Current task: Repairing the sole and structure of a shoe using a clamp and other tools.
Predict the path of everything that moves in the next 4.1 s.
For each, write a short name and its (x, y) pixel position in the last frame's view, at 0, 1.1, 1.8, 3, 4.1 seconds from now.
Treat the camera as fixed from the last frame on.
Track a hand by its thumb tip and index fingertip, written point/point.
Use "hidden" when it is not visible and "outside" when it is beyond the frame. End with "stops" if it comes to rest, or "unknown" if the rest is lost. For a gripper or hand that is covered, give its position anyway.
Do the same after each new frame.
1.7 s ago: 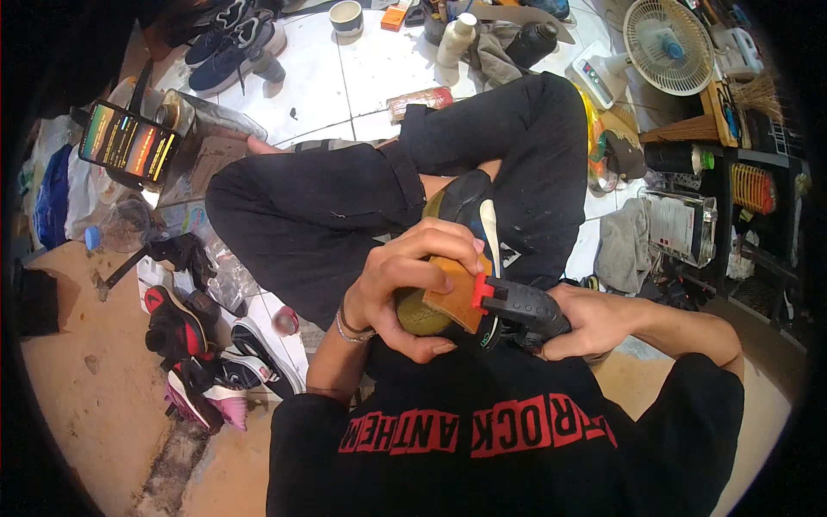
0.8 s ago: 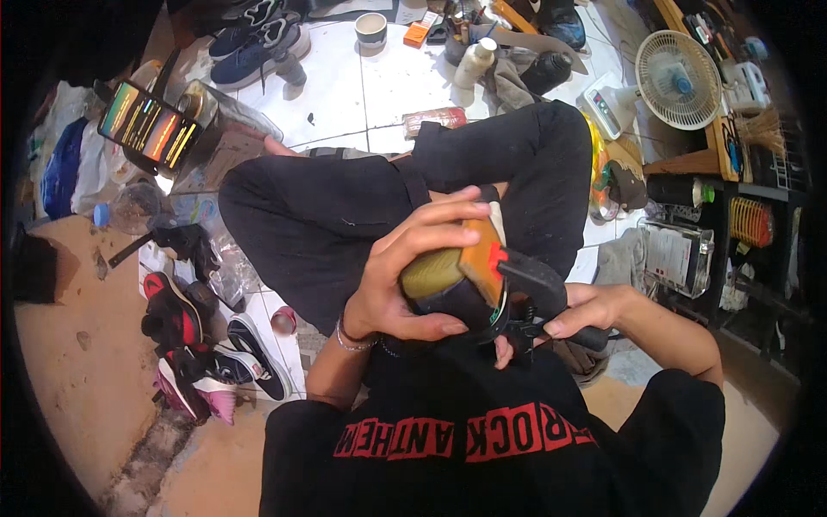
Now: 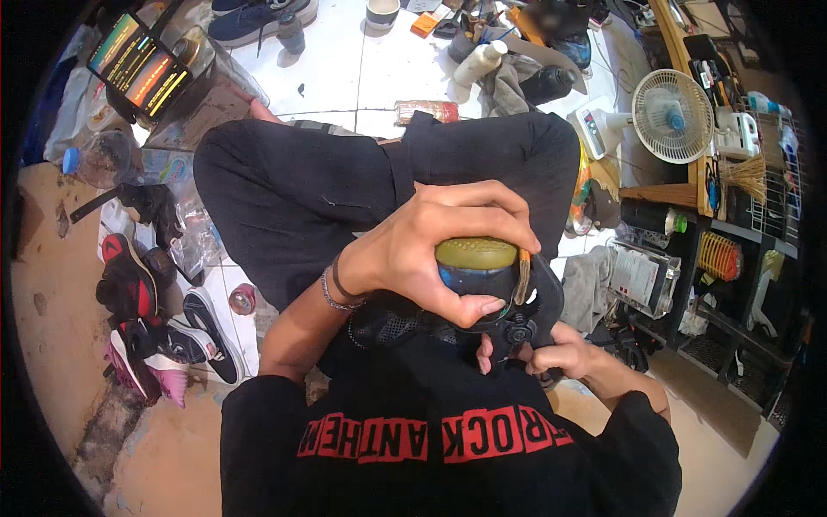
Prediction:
dark blue sneaker with white swoosh: (476, 271) (499, 236) (491, 234) (360, 220) (423, 192)
black spring clamp with red tips: (527, 323) (528, 315) (545, 291) (269, 182) (297, 176)
orange square pad: (523, 275) (524, 274) (510, 220) hidden hidden
cut piece of black material with pale backing: hidden (234, 190) (234, 190) (241, 192) outside
left hand: (485, 302)/(531, 250) (488, 299)/(539, 242) (312, 273)/(270, 237) (201, 228)/(214, 213) unknown
right hand: (530, 373)/(480, 344) (573, 256)/(496, 243) (557, 250)/(514, 250) (291, 166)/(262, 118) (306, 40)/(305, 69)

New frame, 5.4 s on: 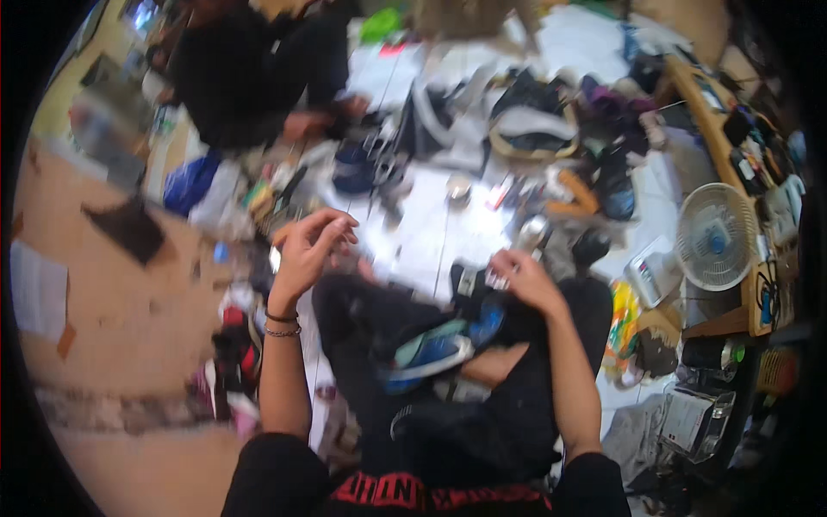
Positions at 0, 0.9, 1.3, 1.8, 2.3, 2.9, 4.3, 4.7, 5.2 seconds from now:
dark blue sneaker with white swoosh: (442, 352) (419, 360) (435, 335) (445, 322) (378, 313) (370, 295) (383, 304) stops
black spring clamp with red tips: (368, 330) (358, 335) (440, 437) (443, 451) (367, 417) (332, 389) (346, 384) (339, 386) (345, 392)
orange square pad: hidden hidden (403, 392) (407, 389) (349, 361) (335, 350) (352, 360) (360, 353) (366, 353)
cut piece of black material with pale backing: (532, 125) (532, 125) (532, 125) (532, 125) (532, 125) (532, 125) (517, 112) (456, 45) (387, 48)
left hand: (342, 223)/(354, 229) (408, 394)/(384, 368) (372, 394)/(409, 340) (393, 385)/(425, 348) (335, 359)/(363, 335) (322, 344)/(353, 318) (340, 355)/(369, 344) (346, 352)/(381, 336) (354, 350)/(390, 334)
right hand: (495, 259)/(494, 269) (417, 392)/(424, 368) (469, 408)/(459, 395) (468, 408)/(451, 401) (589, 350)/(591, 352) (559, 351)/(564, 339) (495, 78)/(503, 80) (462, 6)/outside (375, 9)/(371, 4)

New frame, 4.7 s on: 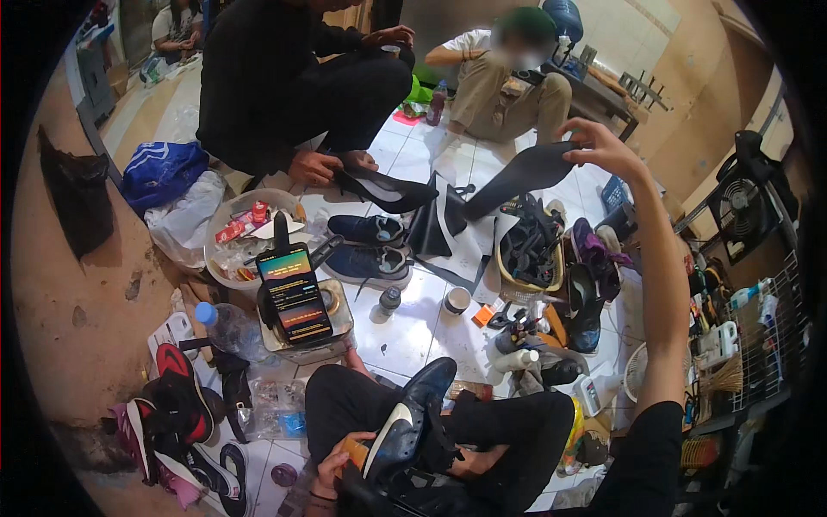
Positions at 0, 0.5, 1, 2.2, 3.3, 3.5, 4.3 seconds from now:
dark blue sneaker with white swoosh: (411, 424) (419, 421) (413, 420) (407, 416) (402, 410) stops
orange square pad: (354, 452) (359, 452) (354, 446) (350, 443) (349, 439) stops
cut piece of black material with pale backing: (523, 176) (470, 149) (434, 140) (477, 161) (498, 95) (498, 104) (524, 141)
left hand: (343, 453)/(371, 435) (351, 450)/(381, 434) (341, 446)/(375, 432) (339, 443)/(369, 425) (333, 436)/(363, 419) stops
right hand: (565, 158)/(557, 139) (499, 115)/(492, 104) (456, 109)/(457, 105) (521, 137)/(516, 128) (544, 73)/(538, 64) (549, 79)/(541, 71) (571, 114)/(564, 110)

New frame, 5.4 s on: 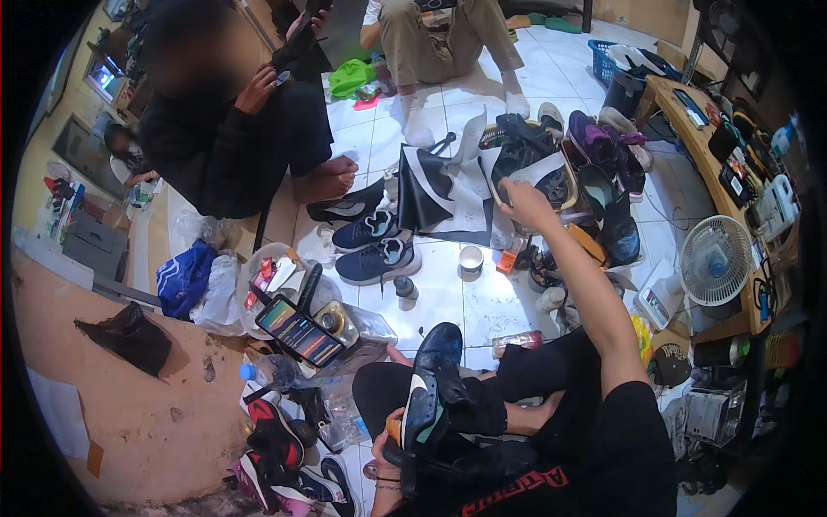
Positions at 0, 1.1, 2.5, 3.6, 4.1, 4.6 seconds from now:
dark blue sneaker with white swoosh: (430, 388) (443, 381) (448, 381) (442, 393) (487, 431) (478, 403)
black spring clamp with red tips: (411, 468) (438, 456) (450, 456) (438, 463) (503, 509) (512, 455)
orange square pad: (394, 430) (406, 423) (411, 424) (404, 430) (446, 479) (471, 450)
left hand: (383, 430)/(401, 407) (396, 425)/(416, 400) (400, 424)/(420, 399) (391, 439)/(412, 411) (433, 479)/(457, 443) (473, 449)/(467, 424)
right hand: (504, 206)/(505, 187) (603, 337)/(613, 331) (605, 333)/(614, 326) (614, 339)/(624, 326) (586, 452)/(579, 432) (520, 469)/(506, 440)

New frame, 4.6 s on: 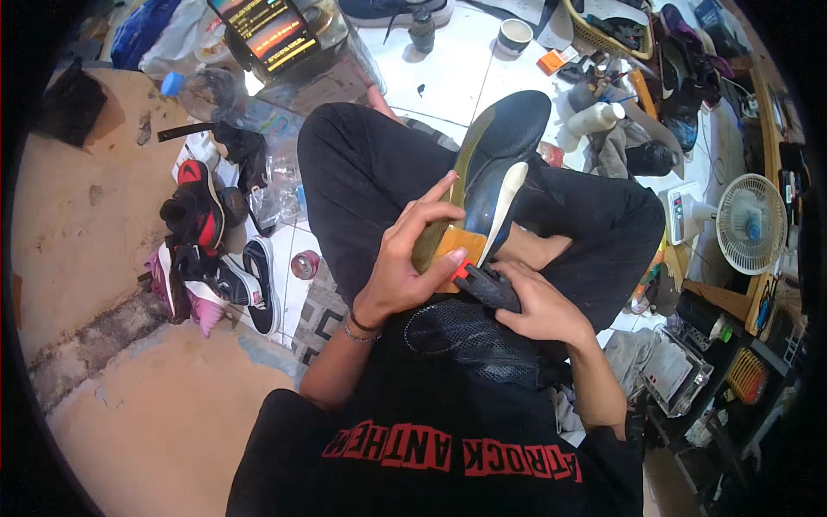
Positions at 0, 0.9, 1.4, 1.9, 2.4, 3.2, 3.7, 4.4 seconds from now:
dark blue sneaker with white swoosh: (494, 181) (482, 175) (478, 175) (466, 160) (463, 180) (485, 257) (534, 251) (566, 271)
black spring clamp with red tips: (494, 291) (484, 261) (472, 261) (468, 258) (466, 193) (560, 267) (628, 243) (713, 377)
orange square pad: (459, 255) (456, 241) (452, 237) (444, 232) (435, 191) (484, 206) (533, 154) hidden
left hand: (463, 255)/(466, 209) (446, 265)/(467, 211) (438, 261)/(461, 202) (419, 259)/(454, 190) (374, 191)/(427, 155) (418, 161)/(495, 193) (467, 194)/(496, 158) (553, 371)/(506, 180)
right hand: (498, 316)/(492, 267) (501, 298)/(492, 276) (488, 286)/(476, 276) (483, 283)/(474, 254) (548, 169)/(495, 223) (548, 279)/(546, 241) (580, 274)/(551, 225) (584, 324)/(548, 246)

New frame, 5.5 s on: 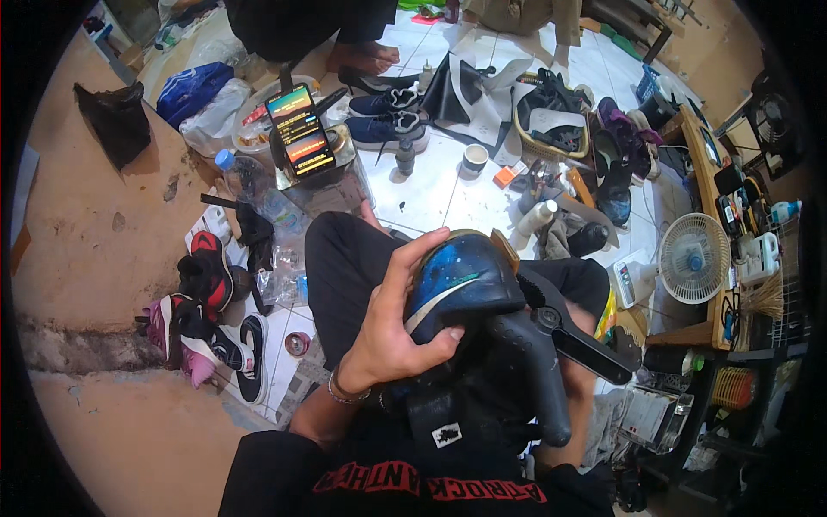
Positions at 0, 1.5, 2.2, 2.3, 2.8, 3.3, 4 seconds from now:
dark blue sneaker with white swoosh: (459, 297) (447, 284) (373, 270) (369, 273) (381, 271) stops
black spring clamp with red tips: (543, 343) (562, 318) (524, 276) (479, 234) (468, 221) (468, 221) (481, 169)
orange square pad: (505, 251) (534, 300) (534, 300) (534, 300) (495, 307) (586, 179) (579, 175)
left hand: (459, 332)/(442, 232) (461, 320)/(422, 239) (344, 238)/(373, 217) (342, 241)/(370, 220) (358, 244)/(379, 220) (360, 248)/(379, 223) (358, 255)/(379, 228)
right hand: (552, 318)/(533, 300) (561, 350)/(582, 316) (517, 309)/(546, 279) (479, 265)/(502, 234) (487, 338)/(497, 317) (594, 179)/(601, 163) (488, 201)/(504, 161)

